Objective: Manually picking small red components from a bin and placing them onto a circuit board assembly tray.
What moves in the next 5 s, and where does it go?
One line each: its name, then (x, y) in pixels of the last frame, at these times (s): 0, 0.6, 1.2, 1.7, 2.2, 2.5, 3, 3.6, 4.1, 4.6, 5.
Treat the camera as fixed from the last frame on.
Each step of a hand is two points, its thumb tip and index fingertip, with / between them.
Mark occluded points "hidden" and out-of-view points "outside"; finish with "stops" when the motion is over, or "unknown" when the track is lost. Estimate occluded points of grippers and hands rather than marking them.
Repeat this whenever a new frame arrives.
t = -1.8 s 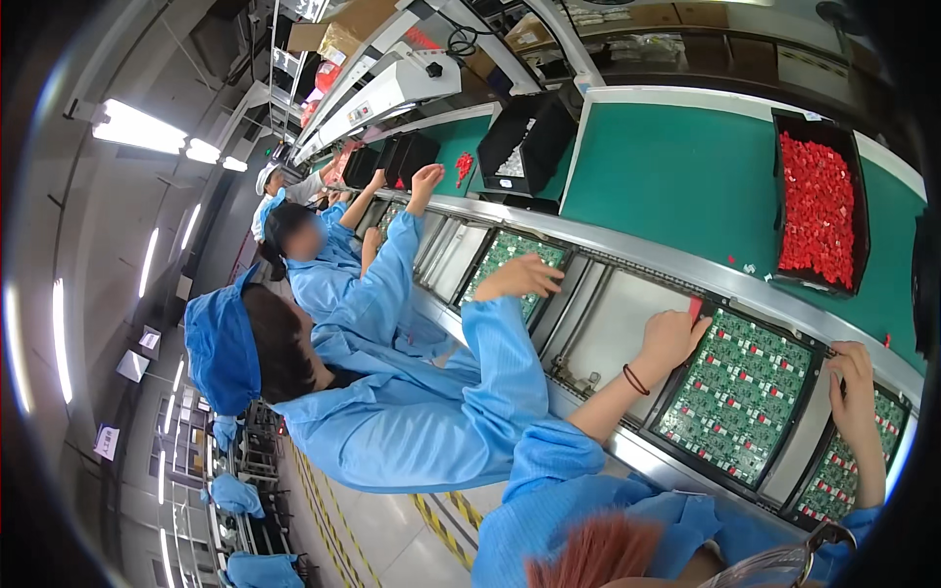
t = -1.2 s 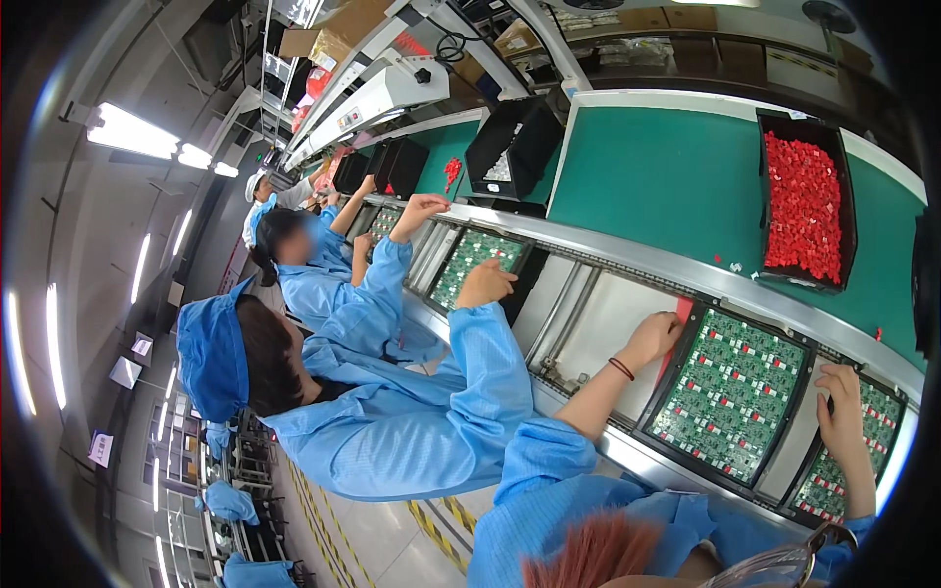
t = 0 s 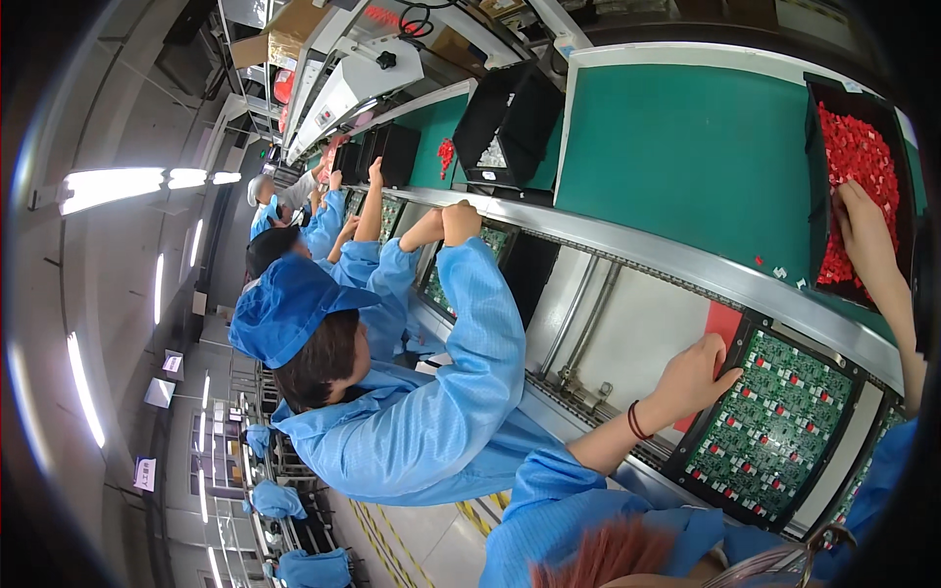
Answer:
small red component: hidden hidden hidden (872, 381) (845, 431) (842, 412) (846, 407) (835, 395) (832, 398) (835, 399) hidden
left hand: (734, 372)/(715, 359) (727, 349)/(709, 333) (763, 341)/(758, 327) (790, 330)/(786, 322) (869, 239)/(877, 221) (870, 244)/(871, 236) (884, 242)/(878, 238) (754, 370)/(738, 393) (752, 377)/(767, 385) (752, 388)/(759, 377) (776, 393)/(781, 382)
right hand: (842, 215)/(841, 202) (877, 219)/(872, 192) (882, 192)/(883, 180) (876, 393)/(876, 373) (844, 443)/(844, 423) (841, 428)/(841, 414) (840, 419)/(846, 405) (830, 403)/(837, 395) (832, 409)/(837, 401) (835, 411)/(842, 395) (878, 254)/(876, 227)

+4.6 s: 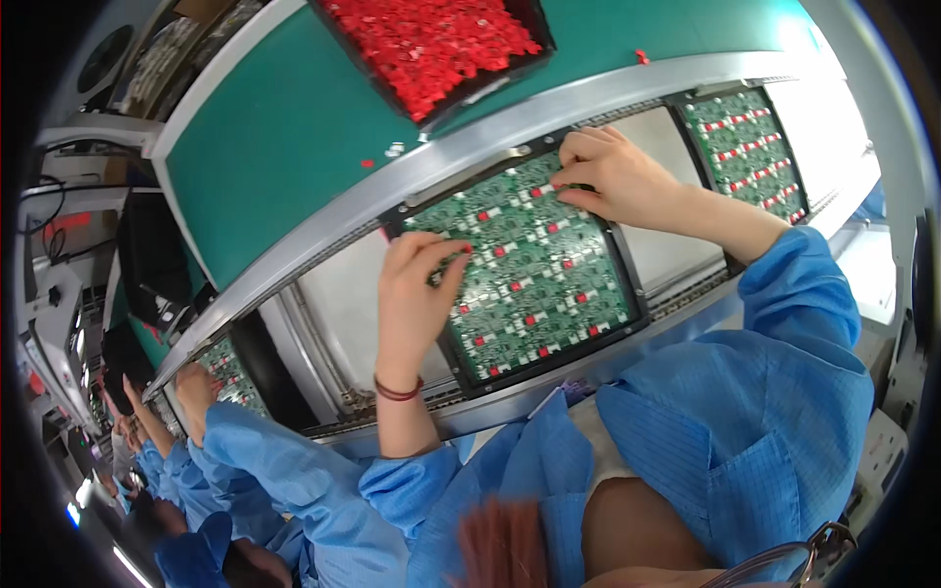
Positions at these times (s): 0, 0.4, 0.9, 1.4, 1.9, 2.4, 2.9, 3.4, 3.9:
small red component: (466, 248) hidden hidden hidden (439, 233) (465, 227) stops
left hand: (461, 262)/(456, 249) (492, 240)/(486, 229) (466, 235)/(467, 226) (456, 229)/(452, 221) (433, 237)/(428, 217) (463, 237)/(453, 202) (462, 233)/(463, 203) (465, 234)/(461, 210) (464, 234)/(461, 211)
right hand: (566, 192)/(558, 176) (491, 50)/(472, 34) (468, 47)/(464, 41) (507, 57)/(500, 51) (602, 197)/(595, 182) stops

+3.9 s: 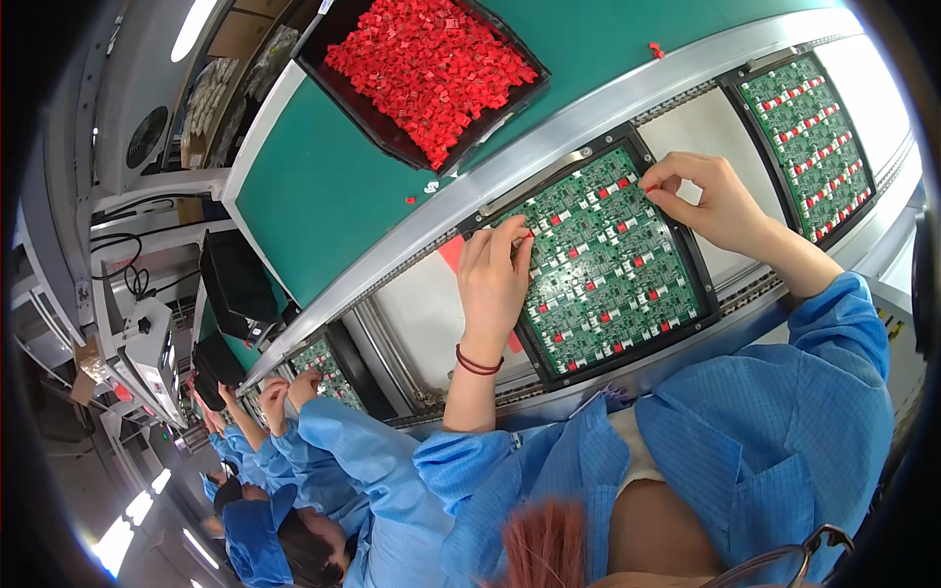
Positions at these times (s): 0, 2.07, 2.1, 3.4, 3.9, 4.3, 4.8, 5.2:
small red component: (529, 234) (526, 233) (526, 234) (512, 240) stops
left hand: (525, 241)/(519, 221) (523, 241)/(508, 227) (522, 240)/(510, 227) (491, 260)/(484, 261) (487, 267)/(479, 266) (489, 269)/(480, 273) (483, 262)/(474, 269) (482, 268)/(472, 271)
right hand: (656, 197)/(649, 188) (639, 196)/(632, 186) (639, 196)/(631, 187) (644, 187)/(636, 177) (650, 187)/(644, 179) (648, 179)/(642, 174) (644, 183)/(637, 176) (637, 185)/(632, 176)

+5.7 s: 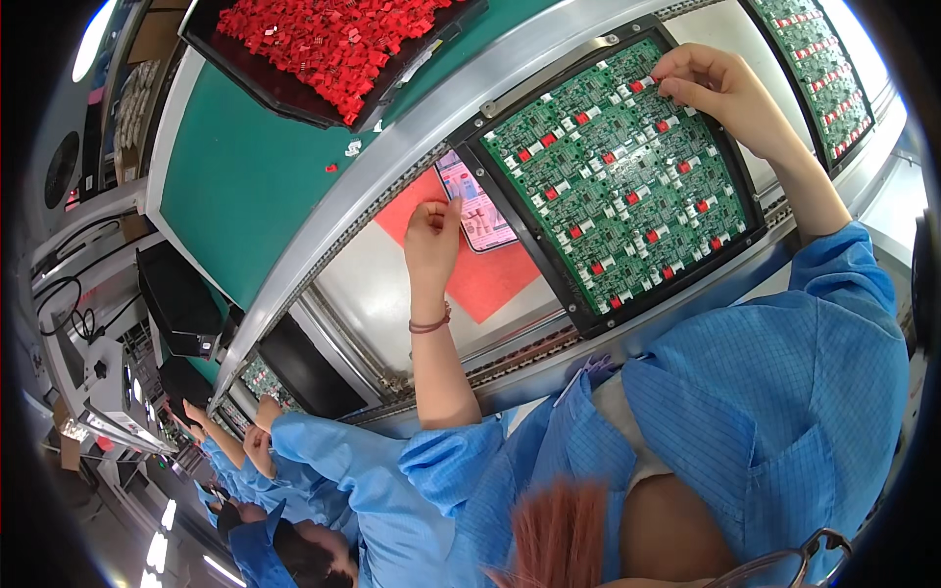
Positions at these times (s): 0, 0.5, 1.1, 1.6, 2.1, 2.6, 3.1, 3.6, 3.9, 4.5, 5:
left hand: (454, 203)/(448, 216) (477, 219)/(452, 218) (471, 220)/(446, 219) (440, 208)/(440, 215) (433, 211)/(441, 213) (441, 208)/(441, 214) (460, 198)/(446, 217) (446, 195)/(444, 217) (455, 197)/(443, 219) (450, 201)/(438, 222) (446, 197)/(437, 222)
right hand: (664, 89)/(654, 80) (663, 88)/(652, 80) (657, 88)/(646, 78) (655, 87)/(646, 80) (652, 95)/(642, 86) (653, 85)/(643, 78) (660, 93)/(651, 86) (682, 63)/(668, 62) (685, 59)/(669, 59) (670, 74)/(656, 66) (669, 73)/(656, 68)

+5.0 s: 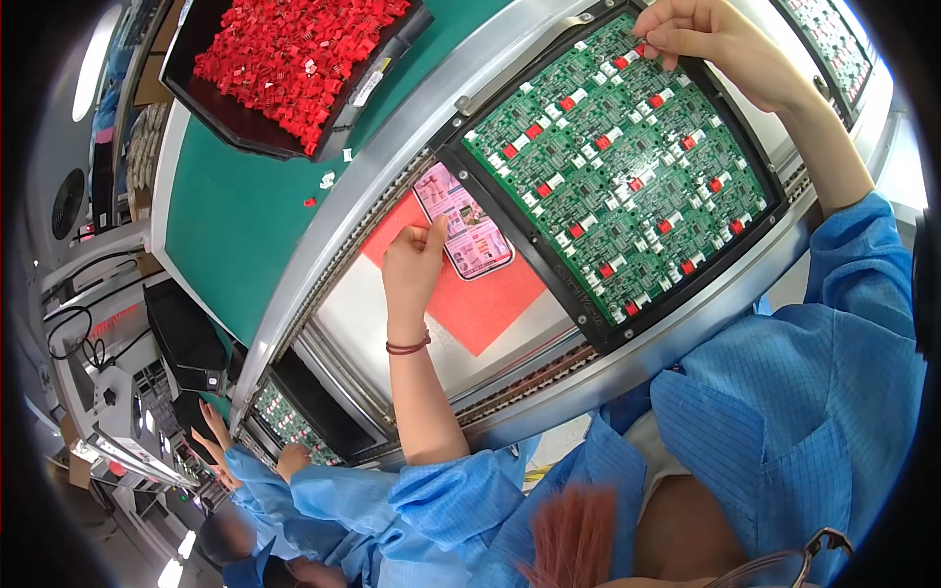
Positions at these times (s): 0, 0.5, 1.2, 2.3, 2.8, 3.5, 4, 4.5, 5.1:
left hand: (440, 219)/(433, 247) (439, 212)/(435, 244) (444, 218)/(431, 250) (439, 209)/(437, 239) (467, 227)/(439, 245) (492, 233)/(445, 237) (444, 204)/(439, 241) (428, 203)/(435, 233) (427, 207)/(435, 240)
right hand: (652, 41)/(638, 40) (653, 47)/(637, 44) (645, 51)/(631, 50) (659, 50)/(645, 49) (647, 57)/(634, 55) (662, 57)/(644, 52) (671, 51)/(653, 45) (664, 44)/(650, 46) (663, 45)/(648, 48)

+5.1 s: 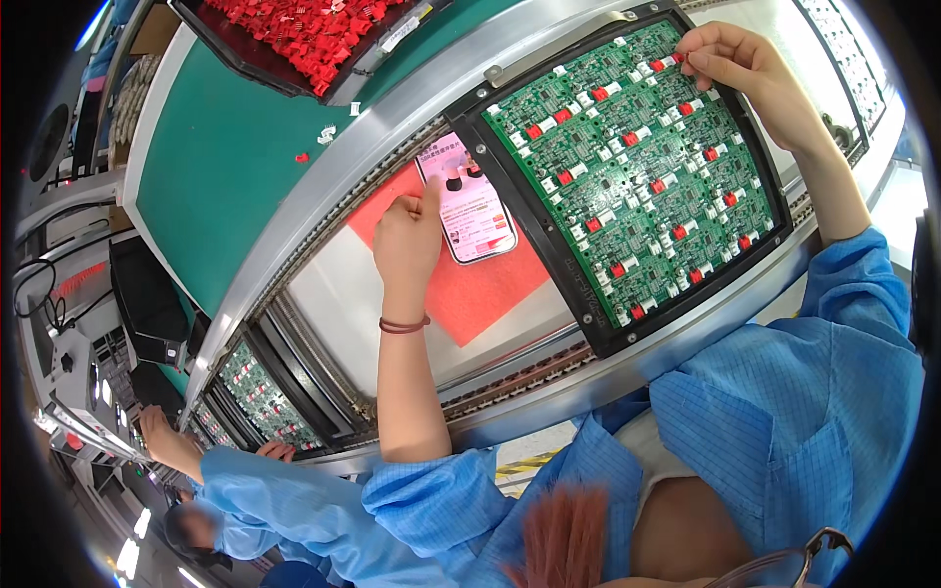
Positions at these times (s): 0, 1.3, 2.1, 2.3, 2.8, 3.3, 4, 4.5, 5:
black tray with green circuit boards: (635, 172) (615, 175) (637, 166) (645, 169) (636, 167) stops
small red component: hidden hidden hidden hidden (728, 73) (715, 71) (691, 99) stops
small red component: hidden hidden hidden hidden hidden hidden hidden (537, 126) (574, 174)
left hand: (422, 184)/(425, 220) (447, 207)/(432, 215) (421, 199)/(421, 221) (392, 61)/(395, 72) outside outside (516, 99)/(500, 97) (536, 140)/(528, 118) (572, 184)/(568, 168)
right hand: (698, 58)/(681, 58) (693, 56)/(676, 51) (702, 61)/(685, 54) (711, 60)/(692, 53) (739, 76)/(725, 72) (724, 73)/(715, 61) (704, 108)/(694, 97) stops

